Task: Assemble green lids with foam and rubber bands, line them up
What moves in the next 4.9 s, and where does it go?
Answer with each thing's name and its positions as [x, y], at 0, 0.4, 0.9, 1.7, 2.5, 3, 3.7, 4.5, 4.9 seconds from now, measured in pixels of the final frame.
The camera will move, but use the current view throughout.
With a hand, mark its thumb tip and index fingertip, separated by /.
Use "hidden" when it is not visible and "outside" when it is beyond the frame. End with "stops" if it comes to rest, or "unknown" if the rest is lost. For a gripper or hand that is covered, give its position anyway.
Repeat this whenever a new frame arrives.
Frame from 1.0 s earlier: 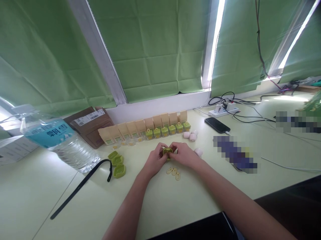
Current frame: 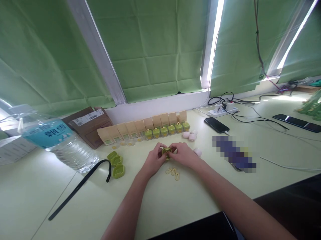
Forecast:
right hand: [169, 153]/[168, 153] [169, 153]/[168, 153] [169, 153]/[168, 154] [169, 151]/[168, 154] [169, 151]/[169, 154] [169, 152]/[169, 154] [169, 153]/[169, 153] [169, 151]/[170, 153] [187, 140]/[183, 130]

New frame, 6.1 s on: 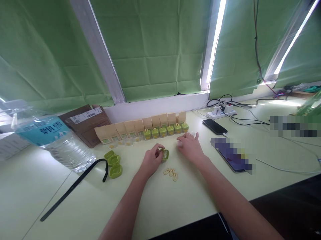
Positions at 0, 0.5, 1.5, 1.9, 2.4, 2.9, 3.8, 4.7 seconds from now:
green plastic lid: [166, 155] [165, 154] [162, 147] [160, 146] [160, 146] [161, 147] [161, 148] [162, 153]
pale pink foam piece: hidden [172, 141] [170, 142] [168, 143] [166, 144] [167, 145] [166, 146] [164, 148]
left hand: [162, 151]/[164, 151] [162, 152]/[164, 150] [164, 151]/[162, 141] [163, 150]/[160, 142] [163, 151]/[159, 143] [166, 151]/[162, 143] stops
right hand: [181, 146]/[178, 140] [172, 144]/[172, 137] [169, 147]/[167, 138] [168, 147]/[166, 140] [166, 146]/[165, 141] [166, 146]/[166, 142] [165, 147]/[165, 143] [163, 150]/[162, 144]

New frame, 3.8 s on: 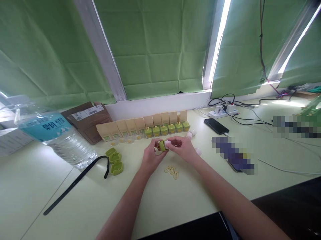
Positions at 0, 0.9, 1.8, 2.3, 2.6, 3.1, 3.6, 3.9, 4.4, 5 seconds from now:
green plastic lid: [162, 146] [163, 151] [164, 154] [164, 154] [162, 149] [164, 143] [164, 144] [164, 143] [160, 141] [171, 148]
left hand: [168, 149]/[162, 142] [163, 143]/[164, 142] [163, 146]/[165, 145] [164, 146]/[166, 145] [161, 142]/[165, 143] [166, 146]/[164, 140] [168, 148]/[166, 142] [169, 148]/[166, 142] [165, 146]/[161, 139] [169, 150]/[166, 143]
right hand: [166, 145]/[166, 141] [164, 148]/[163, 142] [166, 152]/[164, 146] [166, 153]/[164, 147] [165, 150]/[163, 144] [167, 143]/[166, 139] [170, 144]/[166, 140] [171, 143]/[167, 140] [168, 143]/[167, 138] [166, 152]/[165, 145]

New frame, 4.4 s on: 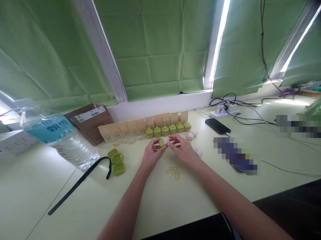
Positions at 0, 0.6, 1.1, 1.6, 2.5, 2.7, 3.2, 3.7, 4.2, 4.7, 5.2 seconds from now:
green plastic lid: [161, 142] [173, 149] [171, 149] [171, 149] [169, 149] [169, 150] [169, 149] [172, 146] [170, 145] [169, 147] [164, 144]
small clear plastic container: [141, 137] [141, 137] [141, 137] [141, 137] [141, 137] [142, 137] [148, 143] [160, 148] [162, 148] stops
left hand: [167, 146]/[162, 140] [170, 150]/[167, 143] [169, 149]/[166, 142] [168, 148]/[167, 145] [143, 145]/[140, 133] [143, 145]/[143, 134] [149, 146]/[151, 140] [163, 150]/[163, 142] [166, 153]/[165, 140] [170, 154]/[169, 142] [167, 150]/[164, 144]
right hand: [169, 144]/[168, 138] [167, 153]/[166, 146] [165, 152]/[167, 143] [166, 152]/[169, 146] [164, 155]/[171, 147] [164, 155]/[171, 148] [164, 154]/[170, 146] [166, 148]/[173, 145] [170, 142]/[170, 142] [171, 141]/[170, 142] [166, 148]/[166, 139]

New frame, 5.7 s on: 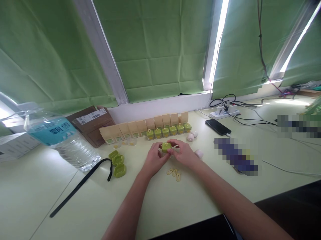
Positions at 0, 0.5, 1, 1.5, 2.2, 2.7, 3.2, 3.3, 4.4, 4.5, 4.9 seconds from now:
green plastic lid: [166, 147] [166, 147] [166, 148] [166, 149] [165, 150] [165, 150] [160, 146] [155, 144] [142, 138] [141, 135] [141, 135]
small clear plastic container: [165, 152] [165, 152] [165, 153] hidden hidden hidden [160, 151] [155, 149] hidden hidden [142, 139]
left hand: [170, 152]/[166, 147] [170, 152]/[166, 148] [170, 153]/[166, 148] [169, 153]/[167, 148] [170, 153]/[167, 148] [170, 153]/[167, 148] [163, 150]/[159, 143] [157, 148]/[153, 141] [146, 147]/[145, 143] [146, 147]/[146, 142] [146, 148]/[148, 144]
right hand: [169, 150]/[167, 143] [169, 149]/[167, 143] [169, 151]/[166, 144] [169, 151]/[166, 145] [169, 149]/[167, 148] [168, 150]/[167, 149] [170, 147]/[168, 142] [170, 148]/[168, 143] [170, 150]/[168, 146] [170, 150]/[167, 146] [165, 166]/[166, 164]

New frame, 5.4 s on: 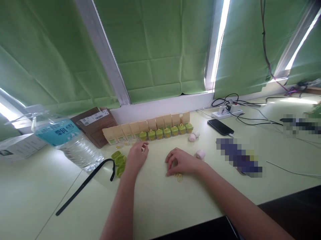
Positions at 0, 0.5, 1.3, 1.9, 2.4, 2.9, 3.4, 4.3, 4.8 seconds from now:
green plastic lid: [120, 160] [139, 159] [170, 158] [163, 152] [164, 148] [164, 150] [166, 151] [168, 153] [166, 150]
left hand: [146, 147]/[149, 146] [124, 152]/[123, 150] [175, 166]/[173, 158] [169, 155]/[164, 149] [167, 154]/[166, 142] [171, 156]/[165, 147] [169, 156]/[167, 148] [171, 158]/[171, 148] [170, 155]/[169, 145]
right hand: [167, 176]/[168, 172] [166, 163]/[169, 163] [170, 150]/[168, 149] [170, 151]/[168, 148] [171, 149]/[168, 146] [169, 151]/[168, 149] [171, 151]/[169, 150] [171, 154]/[167, 154] [169, 151]/[165, 151]

